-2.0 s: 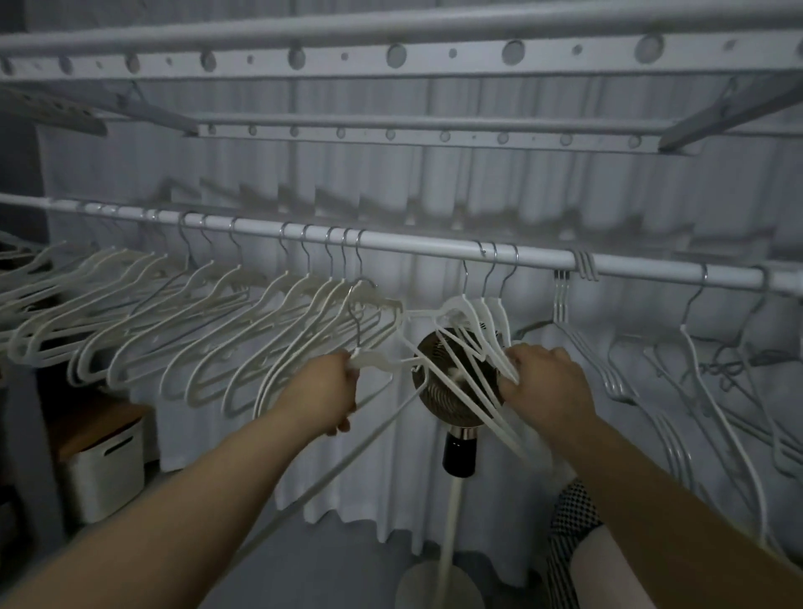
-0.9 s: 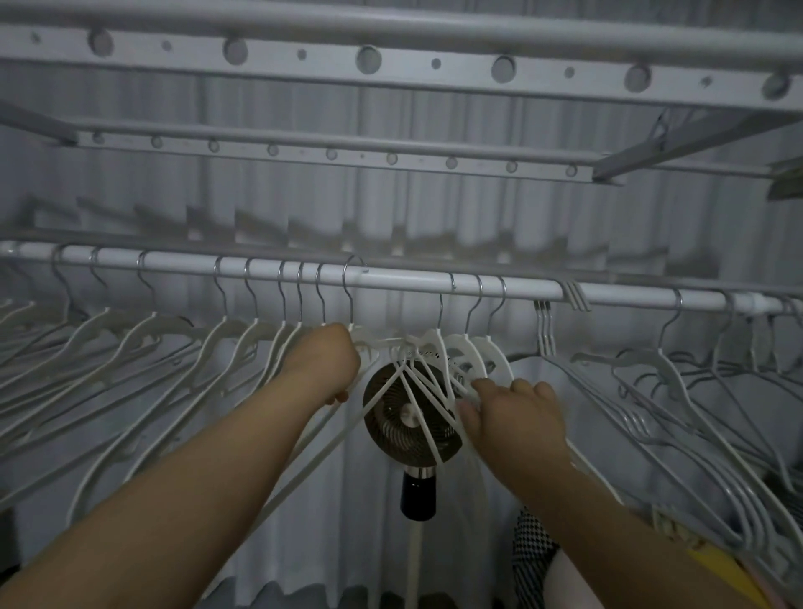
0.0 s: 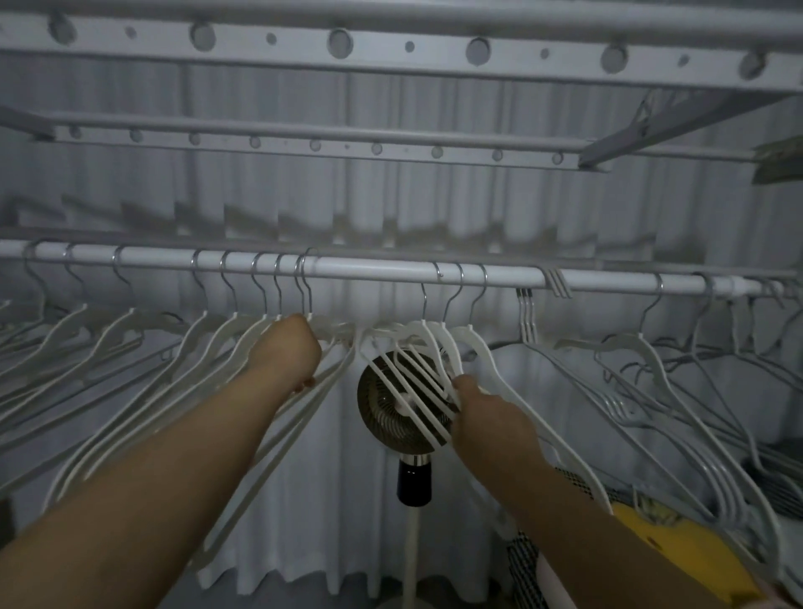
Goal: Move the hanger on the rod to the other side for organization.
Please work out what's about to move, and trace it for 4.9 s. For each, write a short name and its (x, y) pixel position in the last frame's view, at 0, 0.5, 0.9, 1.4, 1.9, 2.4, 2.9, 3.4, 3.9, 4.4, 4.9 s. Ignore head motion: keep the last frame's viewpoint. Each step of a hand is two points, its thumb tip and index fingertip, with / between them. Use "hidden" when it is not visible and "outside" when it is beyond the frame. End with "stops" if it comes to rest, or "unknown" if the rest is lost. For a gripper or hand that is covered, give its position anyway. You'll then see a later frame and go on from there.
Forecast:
white plastic hanger: (291, 396) (296, 382) (313, 394) (304, 391) stops
white plastic hanger: (439, 389) (438, 395) (451, 395) (434, 378) (456, 506) outside outside (335, 483) (323, 401) (335, 396) (329, 401)
left hand: (303, 358)/(304, 348) (309, 353)/(310, 351) (327, 358)/(329, 373) (305, 364)/(310, 359) (294, 398)/(278, 365) (386, 601)/(352, 543) (293, 590)/outside (327, 425)/(321, 443) (311, 376)/(310, 384) (326, 362)/(325, 357) (349, 344)/(336, 340)
right hand: (456, 394)/(451, 377) (470, 402)/(452, 393) (481, 404)/(461, 394) (445, 356)/(425, 361) (466, 475)/(466, 482) (557, 563)/(559, 592) (495, 429)/(503, 379) (514, 408)/(517, 408) (520, 424)/(510, 421) (515, 424)/(507, 431) (502, 426)/(495, 428)

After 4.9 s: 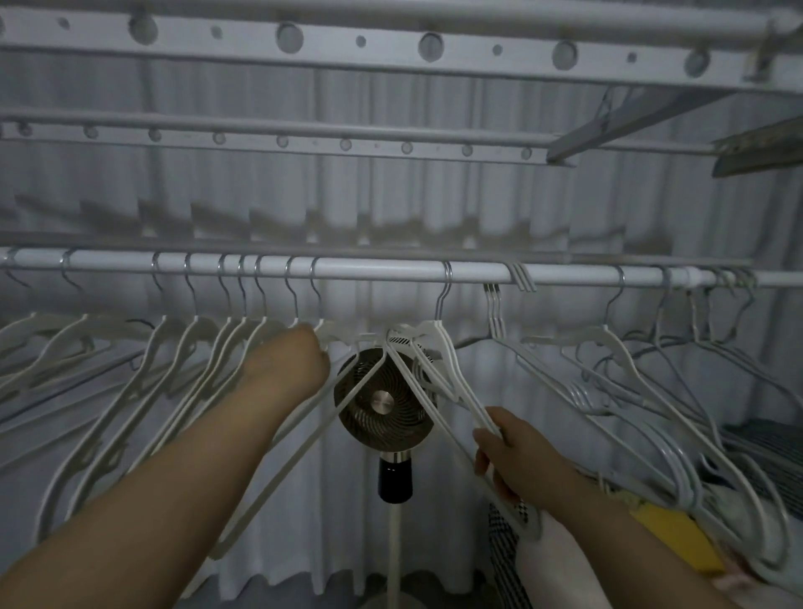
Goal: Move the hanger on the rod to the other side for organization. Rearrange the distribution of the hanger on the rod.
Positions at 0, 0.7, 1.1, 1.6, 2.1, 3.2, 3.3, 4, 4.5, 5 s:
pair of white plastic hangers: (454, 396) (457, 417) (431, 400) stops
grey wire hanger: (540, 408) (540, 408) (531, 417) (512, 416) (478, 406) (445, 552) (460, 596) outside hidden outside
grey wire hanger: (547, 408) (547, 408) (548, 419) (560, 412) (592, 403) (638, 415) (640, 434) stops
grey wire hanger: (555, 408) (555, 408) (557, 420) (570, 411) (599, 402) (640, 411) (638, 429) stops
left hand: (316, 344)/(304, 340) (528, 385)/(539, 391) (555, 399)/(548, 451) (538, 444)/(554, 455) (503, 409)/(485, 398) (425, 547)/(435, 527) (419, 590)/(446, 587) outside unknown
right hand: (470, 421)/(463, 422) (622, 388)/(614, 371) (575, 409)/(574, 427) (581, 431)/(578, 424) (627, 412)/(612, 400) (622, 409)/(610, 390) (605, 468)/(569, 458) outside outside outside

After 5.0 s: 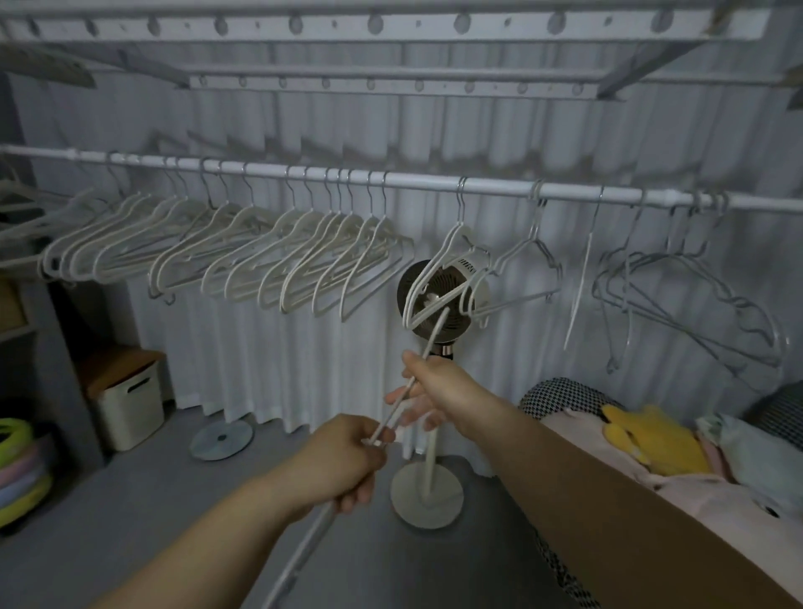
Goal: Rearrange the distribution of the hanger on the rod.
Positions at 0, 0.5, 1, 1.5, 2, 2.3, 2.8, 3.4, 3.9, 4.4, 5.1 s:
grey wire hanger: (383, 439) (400, 386) (408, 378) (471, 330) (502, 275) (488, 276) (501, 288) stops
grey wire hanger: (514, 276) (509, 270) (520, 272) (592, 289) (592, 281) (582, 277) (552, 270) (539, 268) (550, 243) (519, 304) (465, 384)
grey wire hanger: (521, 278) (515, 272) (524, 274) (593, 292) (588, 287) (578, 284) (564, 285) (577, 288) (591, 285) (594, 297) (577, 286)
left hand: (382, 444)/(398, 439) (402, 373)/(415, 366) (407, 361)/(421, 356) (475, 314)/(490, 312) (500, 257)/(506, 256) (484, 257)/(495, 262) (558, 249)/(533, 255) (516, 278)/(527, 285) (535, 243)/(544, 250) (491, 308)/(501, 315) (421, 407)/(417, 416)
right hand: (403, 349)/(400, 378) (485, 262)/(489, 260) (486, 258)/(491, 256) (563, 265)/(572, 272) (586, 271)/(580, 275) (580, 270)/(576, 262) (548, 267)/(558, 262) (574, 278)/(574, 266) (588, 280)/(587, 266) (587, 274)/(585, 261) (479, 349)/(464, 336)

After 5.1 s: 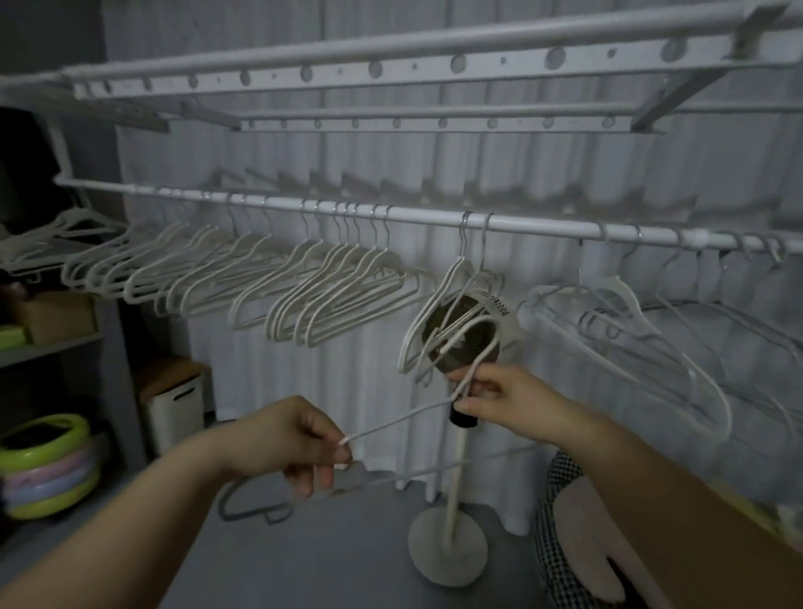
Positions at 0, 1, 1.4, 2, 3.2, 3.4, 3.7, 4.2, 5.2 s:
grey wire hanger: (408, 446) (460, 604) (458, 534) (498, 392) (541, 368) (528, 364) (526, 328) (502, 335) (479, 325)
grey wire hanger: (590, 326) (590, 326) (590, 326) (603, 340) (615, 350) (615, 350) (613, 346) (614, 347) (607, 379)
left hand: (362, 465)/(353, 476) (464, 549)/(477, 607) (498, 498)/(510, 525) (527, 344)/(534, 330) (563, 331)/(554, 315) (547, 325)/(550, 311) (537, 293)/(533, 278) (516, 295)/(522, 284) (468, 327)/(465, 304)
right hand: (450, 402)/(440, 385) (498, 489)/(502, 529) (527, 399)/(526, 402) (613, 325)/(614, 298) (628, 344)/(618, 315) (629, 343)/(618, 318) (622, 343)/(611, 317) (626, 342)/(612, 333) (601, 366)/(605, 374)

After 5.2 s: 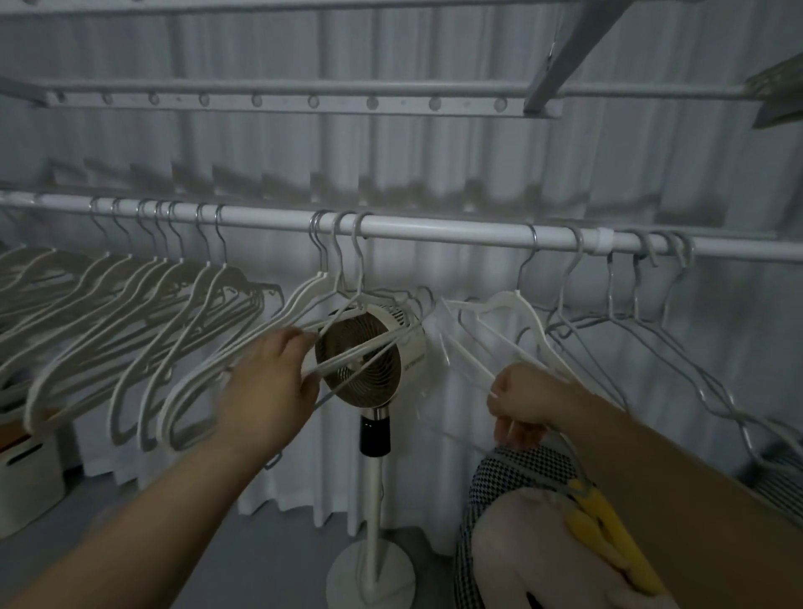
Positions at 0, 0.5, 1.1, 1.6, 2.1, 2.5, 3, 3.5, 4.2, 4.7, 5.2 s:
grey wire hanger: (502, 421) outside outside outside (412, 429) (382, 364) (362, 366) (388, 388) stops
white plastic hanger: (533, 358) (533, 358) (533, 358) (531, 376) (517, 375) (496, 365) (497, 358) (559, 374) (538, 370) (562, 374) (560, 386)
grey wire hanger: (659, 389) (659, 389) (659, 389) (659, 389) (659, 389) (659, 389) (659, 389) (659, 389) (701, 390) (690, 404) (658, 400)
pair of grey wire hangers: (696, 392) (696, 392) (696, 392) (696, 392) (696, 392) (696, 392) (696, 392) (696, 392) (741, 399) (717, 406) (697, 408)
left hand: (313, 374)/(311, 340) (411, 576)/(382, 474) outside (262, 541)/(291, 568) (415, 345)/(435, 370) (388, 298)/(401, 321) (375, 302)/(374, 294) (497, 326)/(507, 335) (598, 425)/(534, 341) (636, 408)/(560, 369) (630, 464)/(611, 415)
right hand: (492, 407)/(496, 421) (578, 600)/outside outside/(466, 555) (564, 405)/(570, 349) (534, 360)/(522, 339) (500, 353)/(494, 345) (486, 340)/(492, 332) (611, 351)/(608, 325) (773, 378)/(746, 370) (765, 400)/(755, 383) (750, 393)/(710, 367)

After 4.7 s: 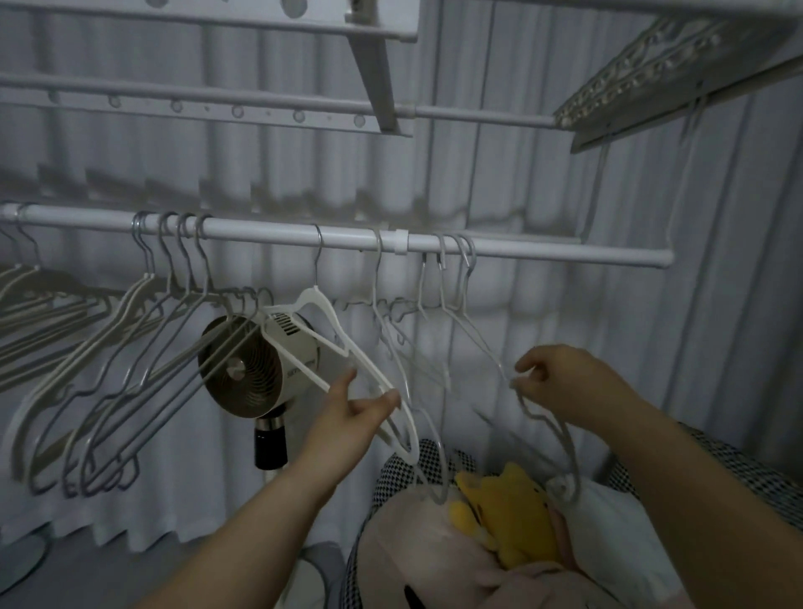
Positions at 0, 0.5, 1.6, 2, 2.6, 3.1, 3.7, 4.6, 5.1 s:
white plastic hanger: (341, 358) (336, 369) (310, 376) (295, 370) (303, 367) stops
grey wire hanger: (483, 383) (453, 380) (431, 359) (441, 380) (408, 562) outside outside (528, 585) (515, 594)
pair of grey wire hangers: (499, 383) (473, 384) (482, 383) (482, 383) (482, 383) (482, 383) (474, 369) (471, 362) (478, 370)
left hand: (396, 384)/(355, 356) (396, 435)/(379, 392) (322, 428)/(320, 400) (291, 425)/(283, 391) (197, 510)/(160, 468) outside outside (509, 528)/(493, 548) (513, 522)/(522, 546)
right hand: (504, 371)/(510, 359) (487, 365)/(471, 347) (448, 341)/(440, 360) (439, 347)/(431, 353) (441, 509)/(444, 527) outside (545, 450)/(555, 396) (561, 371)/(540, 370) (550, 389)/(528, 385)

